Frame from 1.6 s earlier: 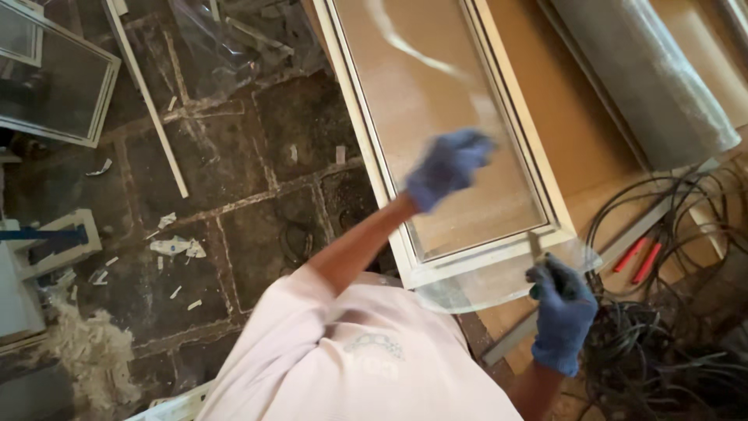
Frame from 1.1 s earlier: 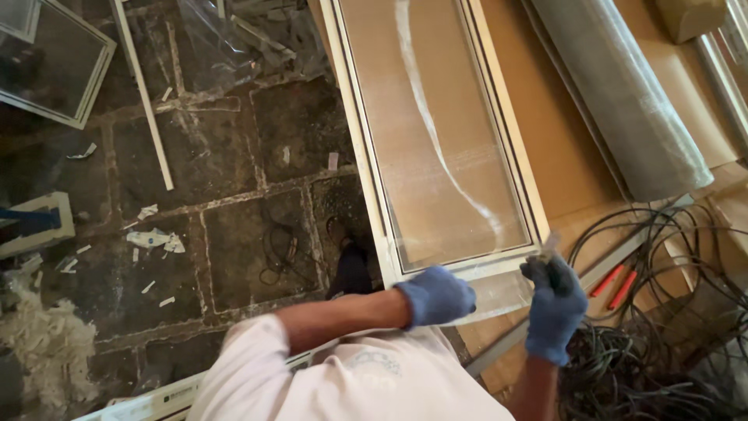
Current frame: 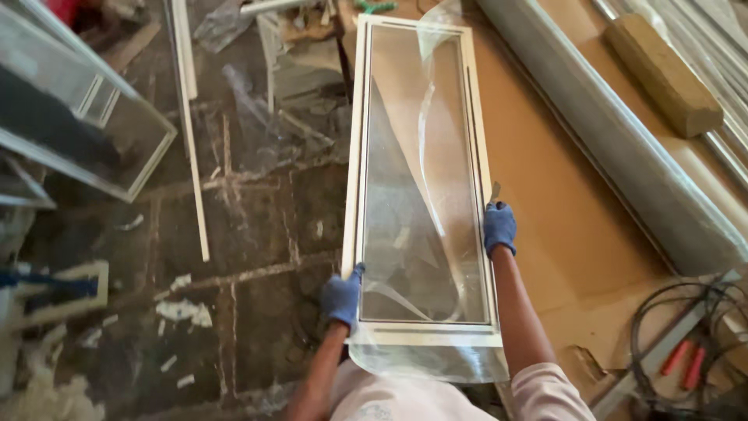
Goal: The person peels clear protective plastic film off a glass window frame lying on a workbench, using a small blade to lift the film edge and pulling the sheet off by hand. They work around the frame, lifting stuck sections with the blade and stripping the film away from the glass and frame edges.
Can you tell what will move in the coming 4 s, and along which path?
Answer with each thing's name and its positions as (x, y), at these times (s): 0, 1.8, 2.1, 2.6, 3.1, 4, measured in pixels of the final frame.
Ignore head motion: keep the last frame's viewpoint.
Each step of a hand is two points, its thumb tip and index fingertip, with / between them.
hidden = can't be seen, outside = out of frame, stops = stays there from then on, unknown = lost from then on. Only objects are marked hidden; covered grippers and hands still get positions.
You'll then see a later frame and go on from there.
cream rectangular window frame: (421, 185) (505, 184) (483, 143) (453, 78) (439, 69) (439, 69)
small metal blade: (494, 194) hidden (476, 304) (443, 152) (419, 39) (431, 52)
clear plastic film strip: (424, 152) (424, 152) (424, 152) (424, 152) (424, 152) (423, 132)
right hand: (492, 195)/(492, 204) (499, 295)/(497, 301) (472, 290)/(469, 293) (464, 229)/(457, 228) (419, 35)/(413, 40) (430, 49)/(432, 56)

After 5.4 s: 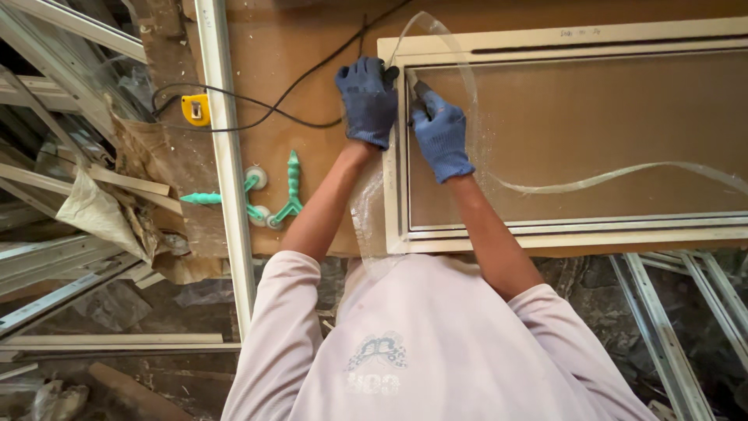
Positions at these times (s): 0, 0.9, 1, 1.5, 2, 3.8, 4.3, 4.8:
small metal blade: (422, 94) (411, 82) (410, 82) (411, 87) (410, 103) (400, 238) (425, 254) (416, 216)
clear plastic film strip: (477, 134) (472, 130) (470, 128) (474, 131) (468, 119) hidden hidden hidden
right hand: (417, 105)/(419, 89) (413, 98)/(416, 77) (411, 100)/(415, 79) (411, 105)/(415, 82) (414, 123)/(418, 107) (401, 251)/(401, 238) (435, 265)/(436, 247) (420, 225)/(427, 199)

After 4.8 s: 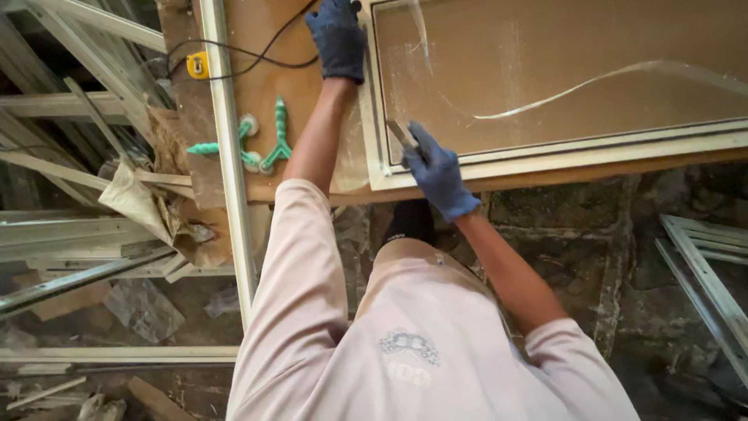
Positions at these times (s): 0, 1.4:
small metal blade: (399, 134) (388, 41)
right hand: (403, 143)/(408, 116) (386, 45)/(386, 31)

